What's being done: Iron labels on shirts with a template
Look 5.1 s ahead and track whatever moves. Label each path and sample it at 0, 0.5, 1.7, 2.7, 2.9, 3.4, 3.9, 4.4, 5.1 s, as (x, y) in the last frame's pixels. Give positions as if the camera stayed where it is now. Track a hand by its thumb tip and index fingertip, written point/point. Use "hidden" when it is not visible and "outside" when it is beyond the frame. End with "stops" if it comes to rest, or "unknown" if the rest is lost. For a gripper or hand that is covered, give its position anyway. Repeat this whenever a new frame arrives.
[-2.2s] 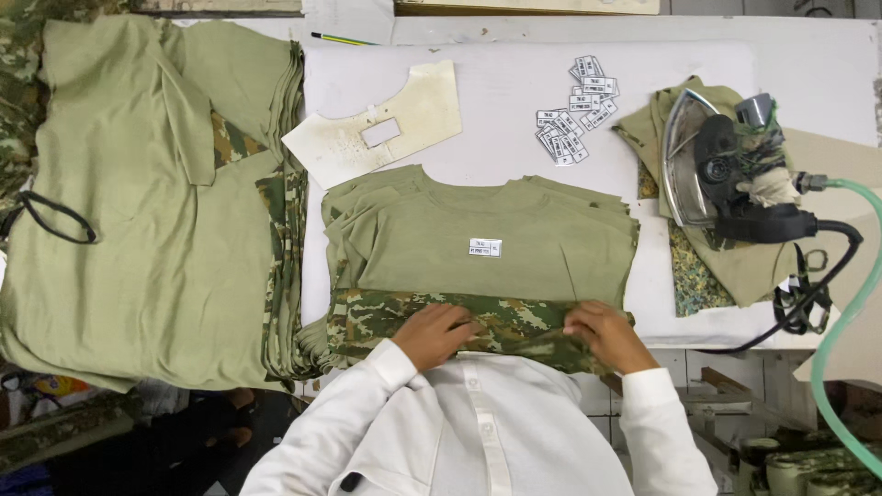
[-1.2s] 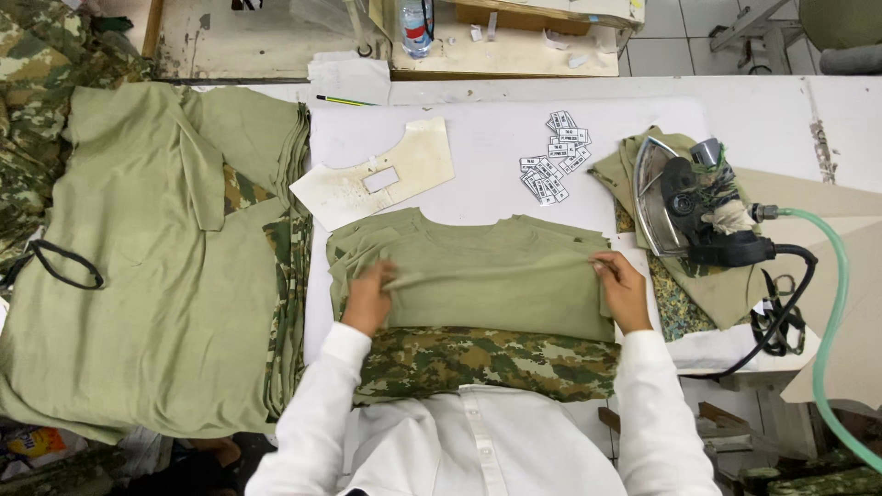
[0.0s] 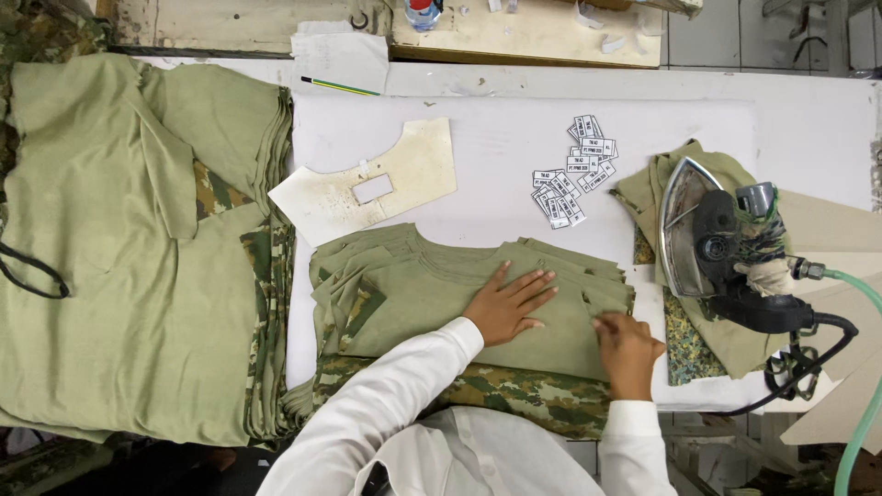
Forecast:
cream neckline template with window: (369, 185) (369, 185) (382, 176) (477, 315) stops
left hand: (543, 325)/(557, 288) (452, 348)/(467, 316) (323, 219)/(283, 200) (449, 332)/(440, 291) (449, 328)/(440, 288) (447, 323)/(432, 281) stops
right hand: (592, 324)/(602, 321) (539, 284)/(539, 275) (528, 292)/(537, 259) (512, 316)/(525, 285) stops

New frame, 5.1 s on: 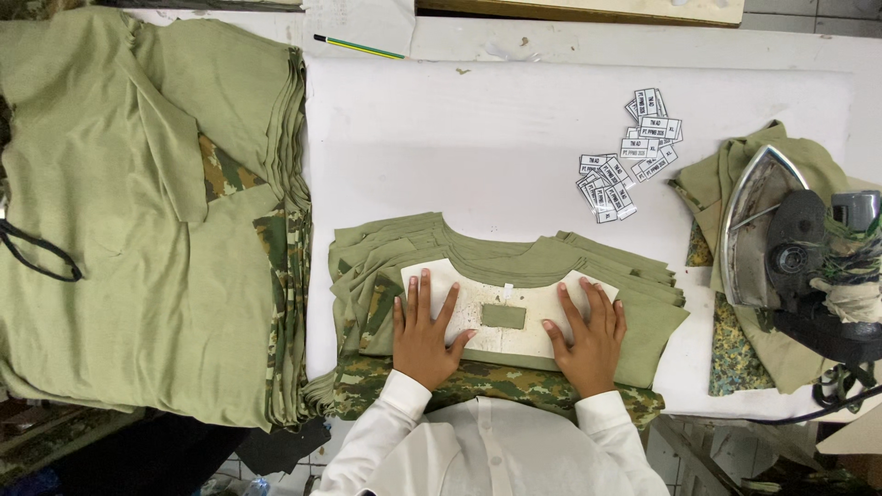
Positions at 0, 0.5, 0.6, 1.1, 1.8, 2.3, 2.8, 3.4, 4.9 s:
steam iron with green hose: (792, 245) (792, 245) (792, 245) (792, 245) (792, 245) (792, 245) (792, 245) (792, 245) (546, 327)
small white printed label: hidden hidden hidden hidden hidden hidden (624, 205) (506, 317) (493, 321)
left hand: (477, 332)/(457, 283) (474, 330)/(456, 284) (474, 331)/(456, 284) (472, 332)/(455, 286) (479, 342)/(460, 293) (477, 347)/(466, 299) (477, 352)/(474, 309) (479, 354)/(493, 323) (477, 354)/(487, 322)
right hand: (543, 322)/(559, 288) (543, 323)/(559, 289) (541, 323)/(557, 289) (541, 327)/(557, 293) (547, 331)/(561, 298) (548, 322)/(561, 291) (625, 218)/(640, 214) (508, 319)/(522, 305) (531, 329)/(559, 303)

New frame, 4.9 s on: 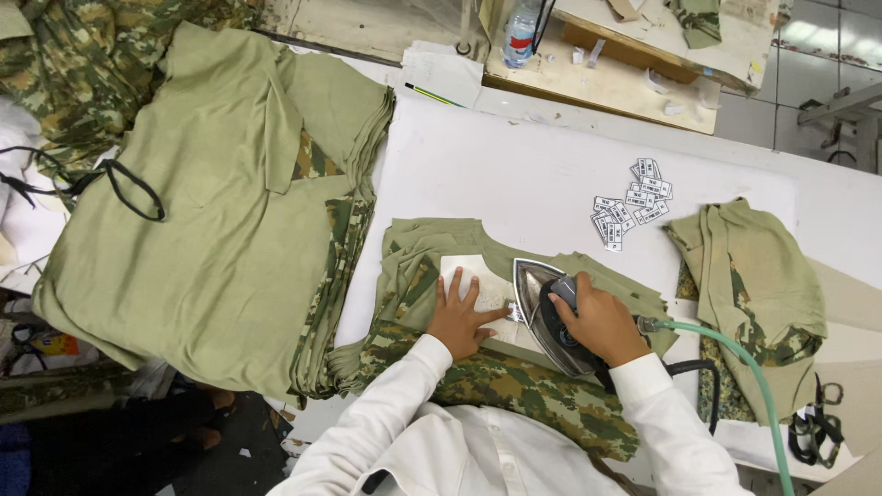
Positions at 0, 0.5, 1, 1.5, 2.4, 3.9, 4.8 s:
cream neckline template with window: (513, 306) (501, 300) (501, 302) (514, 283) (452, 160) stops
steam iron with green hose: (561, 317) (543, 303) (541, 314) (575, 313) (754, 286) stops
olive shirt with camouflage sleeves: hidden hidden hidden hidden (504, 381) (524, 318) (520, 315)
left hand: (499, 333)/(511, 307) (497, 330)/(494, 290) (469, 295)/(450, 264) (472, 284)/(446, 234) (416, 383)/(436, 376) (495, 278)/(518, 249) (413, 198)/(369, 163)
right hand: (556, 297)/(577, 285) (539, 265)/(562, 267) (539, 287)/(564, 291) (585, 291)/(627, 286) (571, 436)/(582, 412) (602, 334)/(640, 322) (584, 299)/(587, 297)

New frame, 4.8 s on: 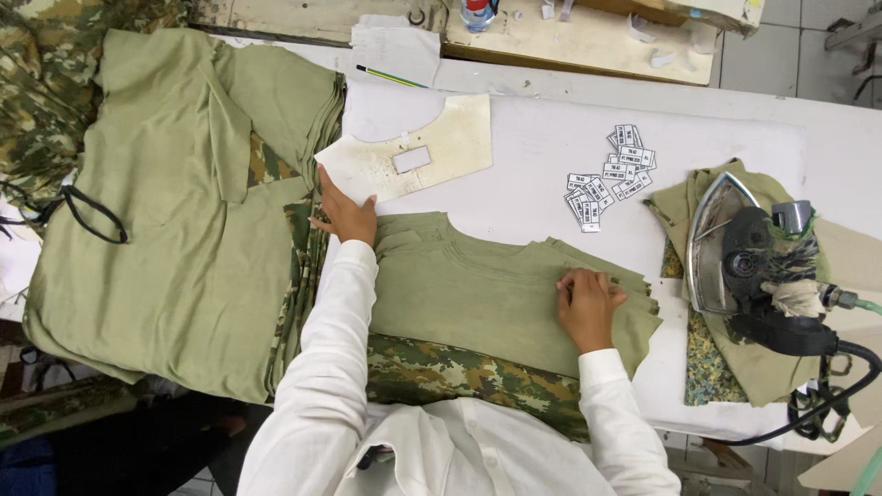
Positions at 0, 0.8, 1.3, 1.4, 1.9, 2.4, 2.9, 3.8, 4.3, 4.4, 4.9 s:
cream neckline template with window: (409, 156) (491, 313) (489, 308) (488, 307) (489, 305) (492, 306) stops
left hand: (374, 197)/(319, 168) (414, 299)/(392, 266) (454, 324)/(451, 283) (455, 324)/(450, 281) (457, 327)/(449, 282) (461, 330)/(452, 285) (462, 331)/(453, 287) (463, 330)/(455, 285) (463, 330)/(462, 288) stops
right hand: (564, 289)/(566, 286) (559, 333)/(575, 306) (531, 327)/(544, 300) (530, 324)/(542, 301) (524, 321)/(545, 298) (528, 319)/(548, 298) (527, 322)/(549, 300) (528, 321)/(551, 299) (528, 322)/(550, 301) (528, 322)/(551, 301) (585, 254)/(597, 248)

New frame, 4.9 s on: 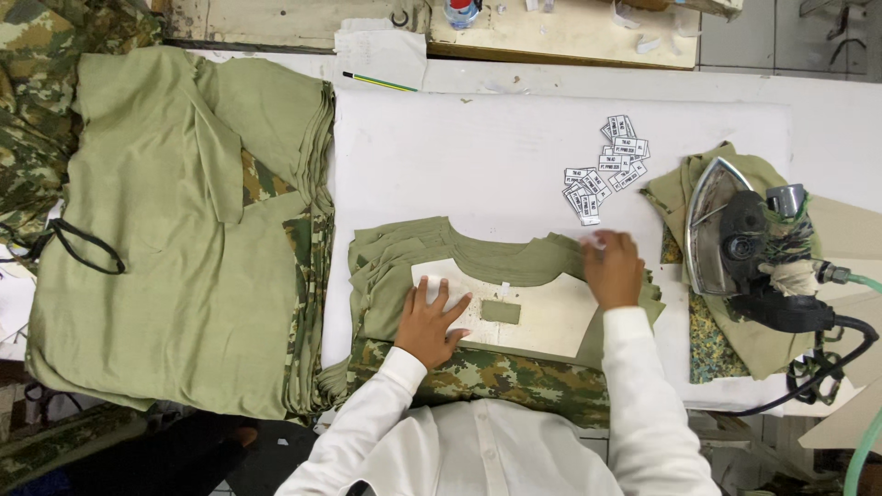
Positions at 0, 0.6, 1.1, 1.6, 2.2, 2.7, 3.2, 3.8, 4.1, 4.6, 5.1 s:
cream neckline template with window: (502, 310) (502, 310) (499, 306) (500, 307) (503, 310) (481, 303) (481, 302) (476, 304) (474, 300) (475, 302) (433, 189)
steam iron with green hose: (750, 244) (750, 244) (750, 244) (750, 244) (731, 245) (535, 306) (531, 313) (516, 313) (513, 310) (517, 310) (717, 269)
small white printed label: hidden (597, 213) (496, 316) (497, 314) (499, 315) (491, 315) (487, 314) hidden hidden hidden (498, 311)
left hand: (471, 333)/(469, 295) (465, 337)/(467, 298) (461, 338)/(471, 302) (461, 339)/(481, 312) (460, 335)/(483, 307) (460, 336)/(480, 309) (461, 337)/(480, 309) (461, 337)/(465, 297) (437, 302)/(428, 279) (438, 316)/(413, 278) (381, 212)/(332, 189)
right hand: (584, 246)/(595, 239) (592, 220)/(608, 217) (501, 318)/(499, 308) (501, 313)/(513, 307) (742, 230)/(780, 216) (544, 320)/(554, 284) (522, 307)/(548, 289) (509, 297)/(534, 299) (509, 294)/(534, 300) (512, 295)/(539, 294) (730, 259)/(766, 260)

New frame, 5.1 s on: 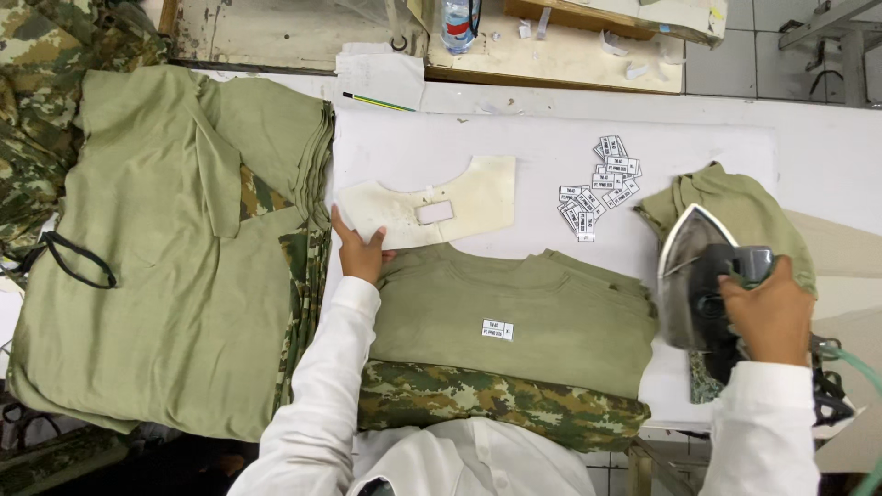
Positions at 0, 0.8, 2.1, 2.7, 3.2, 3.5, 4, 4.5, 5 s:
cream neckline template with window: (433, 207) (425, 198) (425, 198) (425, 198) (424, 196) (428, 197) (510, 315) (499, 326) (499, 324)
steam iron with green hose: (714, 287) (738, 260) stops
olive shirt with camouflage sleeves: hidden (494, 389) (499, 327) (509, 331) (499, 325) stops
left hand: (381, 228)/(333, 205) (435, 415)/(435, 407) (435, 287)/(435, 261) (434, 262)/(430, 230) (378, 211)/(325, 188) (368, 199)/(332, 171) (437, 296)/(406, 262) (471, 341)/(464, 299) (474, 338)/(467, 293)
right hand: (726, 277)/(761, 277) (565, 430)/(574, 428) (578, 311)/(579, 299) (611, 331)/(634, 322) (624, 315)/(633, 301) (572, 328)/(578, 297) (597, 334)/(620, 306) (540, 336)/(561, 309) (532, 333)/(562, 309)

